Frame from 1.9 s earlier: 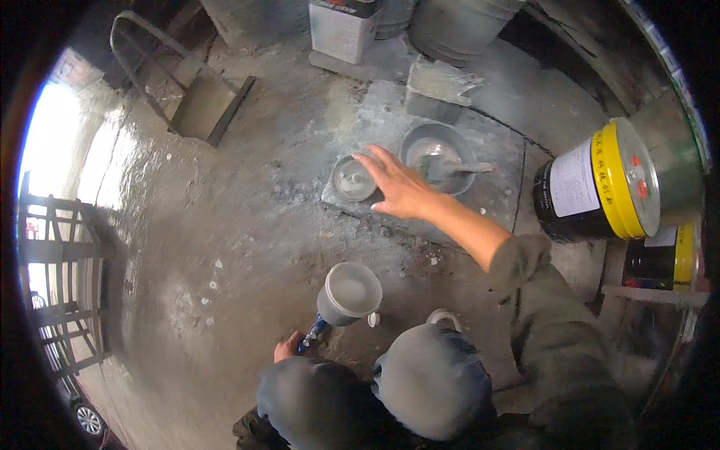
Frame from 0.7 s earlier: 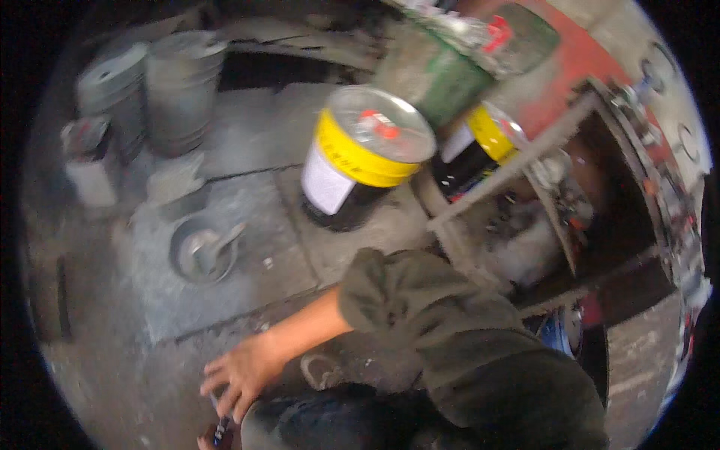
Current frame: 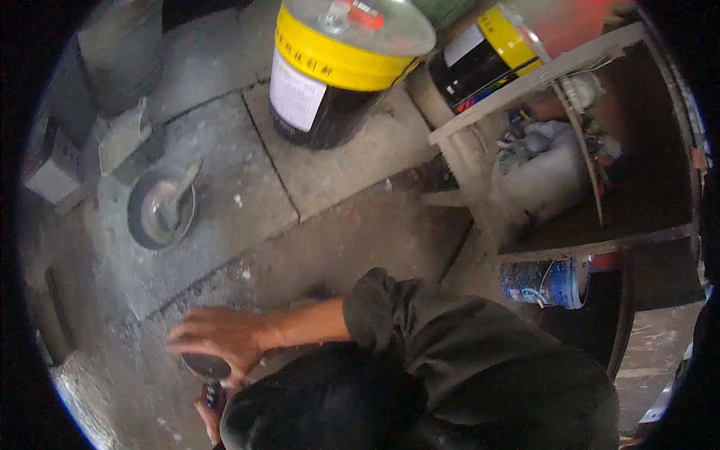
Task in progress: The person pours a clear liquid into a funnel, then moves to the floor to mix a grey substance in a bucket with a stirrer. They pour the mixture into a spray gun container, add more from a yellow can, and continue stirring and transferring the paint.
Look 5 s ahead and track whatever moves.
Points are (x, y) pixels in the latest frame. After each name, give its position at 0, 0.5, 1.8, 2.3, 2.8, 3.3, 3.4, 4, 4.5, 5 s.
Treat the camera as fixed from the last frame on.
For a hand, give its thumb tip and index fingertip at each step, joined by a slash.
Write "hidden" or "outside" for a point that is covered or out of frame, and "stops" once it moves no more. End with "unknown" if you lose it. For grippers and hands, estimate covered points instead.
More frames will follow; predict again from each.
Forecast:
blue spray gun with plastic cup: (212, 393) (166, 396) (88, 280) (128, 339) (170, 358) (284, 163) (288, 167) (240, 112) (234, 96) (247, 102)
round grey cup lid: (206, 358) (155, 352) hidden (53, 309) (192, 250) (343, 40) (337, 43) outside (204, 18) (219, 18)
grey air hose with metal coupler: (456, 253) (441, 284) (422, 345) (430, 256) (344, 317) (261, 294) (263, 280) (161, 340) hidden outside
left hand: (222, 388)/(215, 390) (177, 386)/(168, 382) (90, 303)/(86, 318) (129, 373)/(124, 371) (183, 362)/(172, 352) (248, 263)/(233, 257) (232, 267)/(222, 273) (185, 340)/(179, 350) unknown
right hand: (235, 383)/(175, 350) (360, 317)/(355, 307) (435, 391)/(440, 383) (478, 263)/(468, 261) (340, 320)/(333, 324) (285, 202)/(285, 209) (296, 203)/(304, 212) (252, 146)/(270, 150) (234, 115)/(244, 112) (245, 119)/(255, 116)

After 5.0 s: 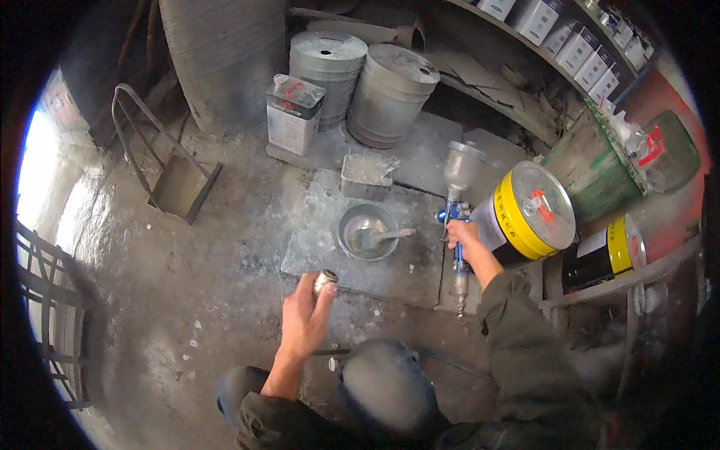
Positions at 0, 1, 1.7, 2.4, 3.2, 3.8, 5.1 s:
blue spray gun with plastic cup: (454, 214) (371, 56) (444, 107) (499, 175) (446, 153) (438, 154) (428, 152)
round grey cup lid: (467, 151) outside (539, 62) (566, 110) (440, 68) (420, 67) (420, 68)
grey air hose with metal coupler: (332, 352) (350, 281) (355, 324) (385, 322) (360, 306) (361, 308) (368, 309)
left hand: (331, 286)/(323, 279) (343, 287)/(330, 268) (409, 285)/(403, 291) (434, 279)/(409, 277) (434, 170)/(421, 165) (441, 149)/(412, 154) (422, 171)/(402, 175)
right hand: (447, 223)/(454, 225) (359, 72)/(383, 88) (448, 125)/(450, 130) (477, 179)/(482, 178) (414, 174)/(458, 160) (398, 185)/(449, 157) (406, 171)/(444, 154)

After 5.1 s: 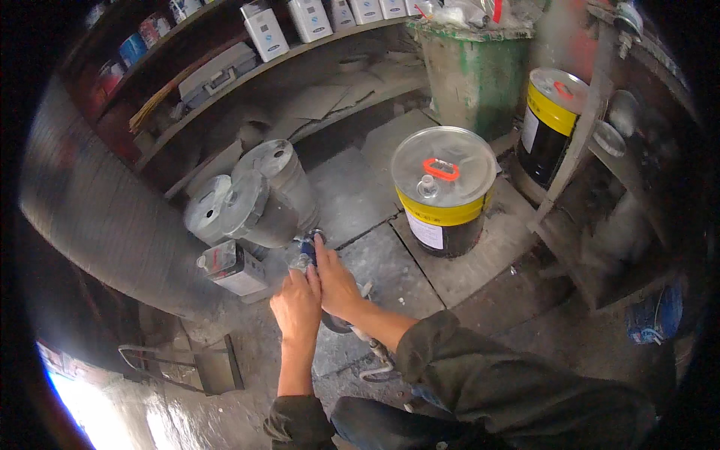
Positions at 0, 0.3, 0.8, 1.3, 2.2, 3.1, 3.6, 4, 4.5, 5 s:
blue spray gun with plastic cup: (306, 250) (309, 248) (327, 238) (379, 195) (329, 195) (369, 372) (385, 364) (392, 361) (393, 366) (394, 376)
round grey cup lid: (244, 205) (239, 201) (271, 164) (402, 97) hidden (321, 347) (334, 342) (343, 339) (346, 346) (341, 368)
grey air hose with metal coupler: (379, 368) (384, 365) (383, 364) (369, 379) (318, 379) (385, 426) stops
left hand: (311, 271)/(302, 286) (314, 267)/(307, 282) (332, 308)/(341, 315) (390, 338)/(372, 318) (306, 395)/(309, 389) outside outside outside outside outside
right hand: (308, 273)/(321, 235) (312, 272)/(323, 231) (325, 255)/(331, 218) (366, 200)/(369, 205) (338, 209)/(359, 221) (378, 382)/(378, 374) (395, 375)/(390, 365) (401, 370)/(396, 360) (403, 374)/(391, 360) (402, 380)/(390, 369)

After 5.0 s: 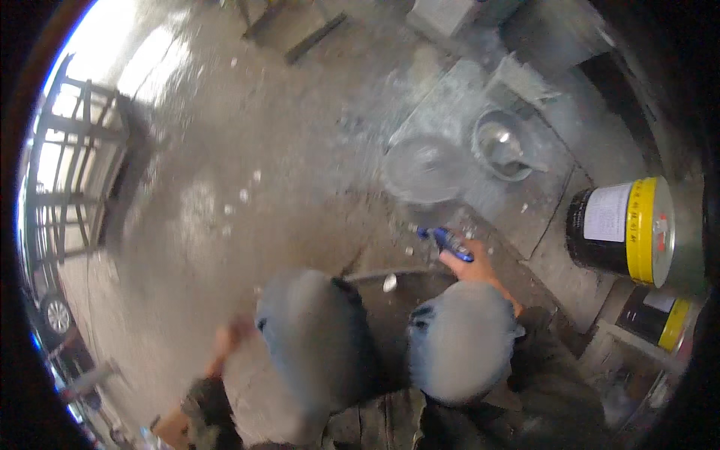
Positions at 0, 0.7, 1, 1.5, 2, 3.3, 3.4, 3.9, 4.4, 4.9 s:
blue spray gun with plastic cup: (448, 242) (439, 226) (436, 246) (416, 229) (450, 231) (517, 247) (536, 248) (586, 223) (574, 244) (549, 248)
round grey cup lid: (425, 169) (399, 177) (409, 204) (407, 177) (424, 152) (338, 130) (341, 132) (360, 132) (367, 125) (449, 119)
left hand: (241, 300)/(248, 300) (424, 206)/(428, 166) (411, 246)/(451, 195) (416, 208)/(424, 144) (429, 201)/(428, 111) (349, 136)/(329, 103) (352, 137)/(334, 104) (370, 144)/(353, 99) (357, 117)/(366, 120) (434, 112)/(427, 121)
right hand: (449, 257)/(452, 233) (442, 245)/(450, 236) (435, 259)/(427, 228) (424, 250)/(425, 215) (448, 240)/(458, 212) (512, 265)/(525, 242) (528, 266)/(542, 242) (581, 252)/(589, 224) (561, 265)/(573, 240) (548, 269)/(565, 244)

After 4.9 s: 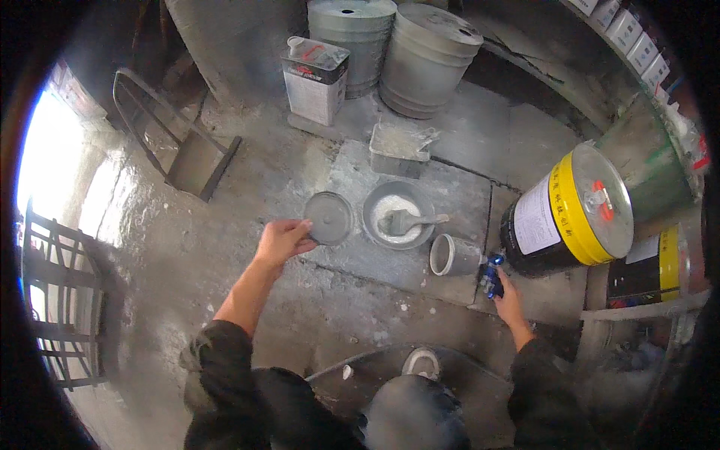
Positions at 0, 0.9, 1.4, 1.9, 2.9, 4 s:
round grey cup lid: (327, 217) (390, 207) (394, 200) (396, 201) (382, 212) (389, 212)
flat paint brush: (414, 220) (425, 208) (419, 208) (427, 209) (423, 217) (422, 217)
left hand: (309, 219)/(311, 227) (382, 213)/(377, 201) (397, 213)/(397, 196) (397, 214)/(396, 186) (372, 214)/(376, 187) (378, 215)/(381, 190)
right hand: (498, 293)/(503, 264) (433, 208)/(438, 208) (430, 216)/(431, 212) (429, 217)/(432, 214) (415, 232)/(416, 224) (412, 231)/(412, 224)

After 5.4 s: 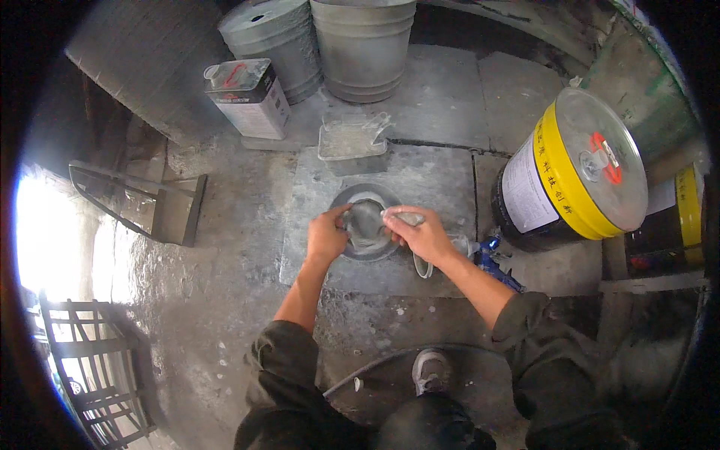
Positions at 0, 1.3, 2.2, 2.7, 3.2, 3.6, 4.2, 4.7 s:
blue spray gun with plastic cup: (486, 254) (486, 254) (492, 255) (335, 242) (313, 252) (304, 270) (311, 273) (305, 270)
round grey cup lid: (363, 220) (304, 263) (299, 259) stops
flat paint brush: (401, 220) (355, 257) (334, 293) (334, 293) (363, 248) (382, 224) (375, 184) (381, 194)
left hand: (346, 235)/(347, 204) (287, 274)/(281, 263) (284, 302)/(281, 284) (337, 277)/(324, 275) (292, 262)/(297, 293) (285, 271)/(282, 301) (295, 277)/(277, 295) (289, 274)/(272, 292)
right hand: (389, 220)/(388, 220) (388, 245)/(386, 229) (481, 281)/(498, 256) (362, 301)/(357, 274) (369, 254)/(368, 237) (381, 215)/(388, 213) (379, 169)/(381, 178) (387, 180)/(390, 194)

